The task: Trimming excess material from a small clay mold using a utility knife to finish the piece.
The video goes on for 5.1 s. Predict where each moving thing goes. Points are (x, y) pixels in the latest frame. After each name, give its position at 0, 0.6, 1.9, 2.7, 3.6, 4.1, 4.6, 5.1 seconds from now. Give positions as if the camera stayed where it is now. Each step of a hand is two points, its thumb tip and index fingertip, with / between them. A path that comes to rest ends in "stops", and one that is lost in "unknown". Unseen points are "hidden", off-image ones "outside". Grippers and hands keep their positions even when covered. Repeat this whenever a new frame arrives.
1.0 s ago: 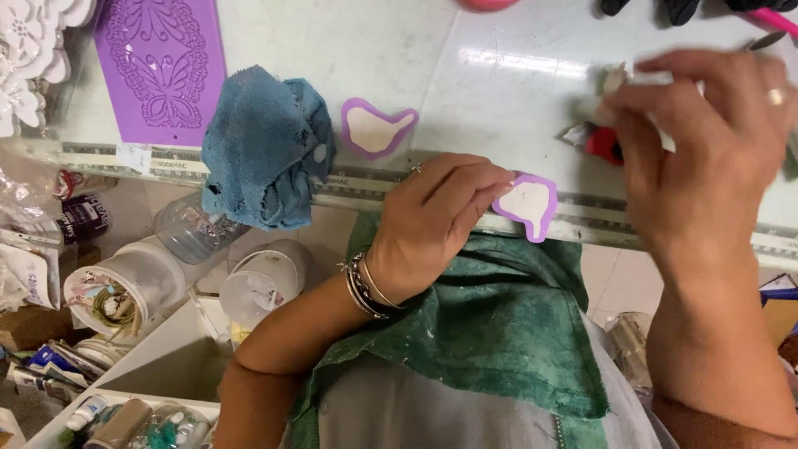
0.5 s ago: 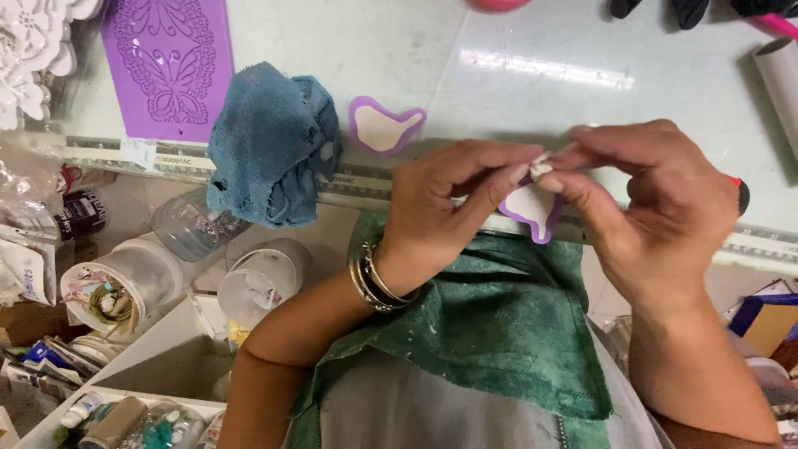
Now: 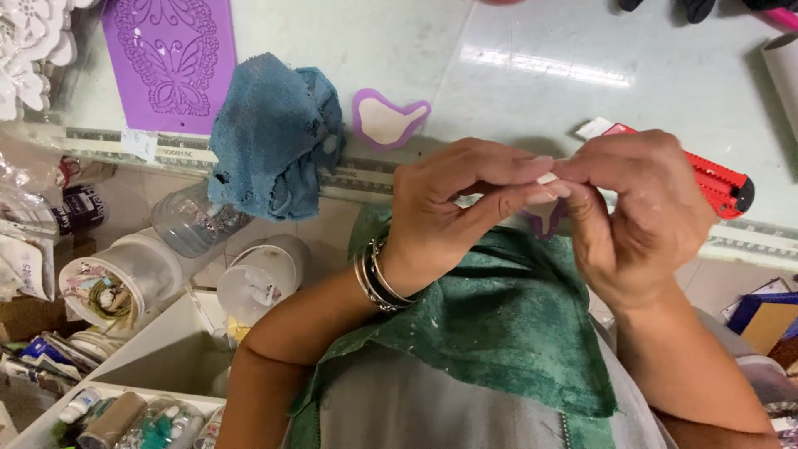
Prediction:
small purple silicone mold filled with white clay: (540, 217) (526, 196) (531, 197) (535, 197) (533, 198) (534, 197) (541, 194) (533, 200)
small lump of white clay: (546, 180) hidden hidden (486, 195) stops
left hand: (544, 197)/(541, 167) (485, 187)/(497, 171) (509, 220)/(500, 185) (506, 217)/(501, 180) (506, 221)/(500, 184) (507, 216)/(505, 185) stops
right hand: (567, 174)/(564, 178) (546, 216)/(554, 176) (542, 227)/(531, 182) (561, 227)/(545, 190) (563, 246)/(561, 186) (535, 223)/(557, 178) (518, 195)/(534, 178) (533, 201)/(536, 186)

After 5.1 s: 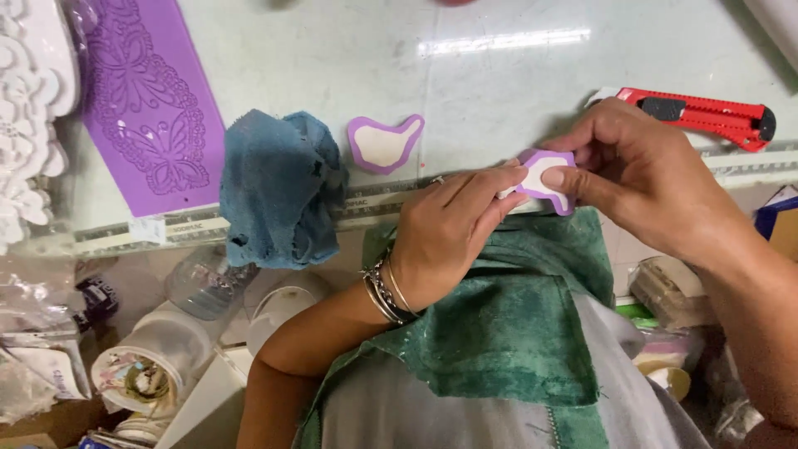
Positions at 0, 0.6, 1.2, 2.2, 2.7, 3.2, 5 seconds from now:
small purple silicone mold filled with white clay: (546, 178) (527, 168) (528, 162) (528, 162) (534, 153) (514, 140) (501, 167)
small lump of white clay: (505, 192) hidden hidden hidden hidden (575, 22) hidden
left hand: (524, 200)/(521, 174) (510, 163)/(527, 133) (574, 119)/(626, 103) (690, 179)/(720, 118) (543, 176)/(558, 122) (502, 173)/(502, 145) (543, 100)/(535, 68)
right hand: (549, 179)/(548, 164) (620, 174)/(633, 147) outside outside outside (593, 10)/(592, 7) unknown

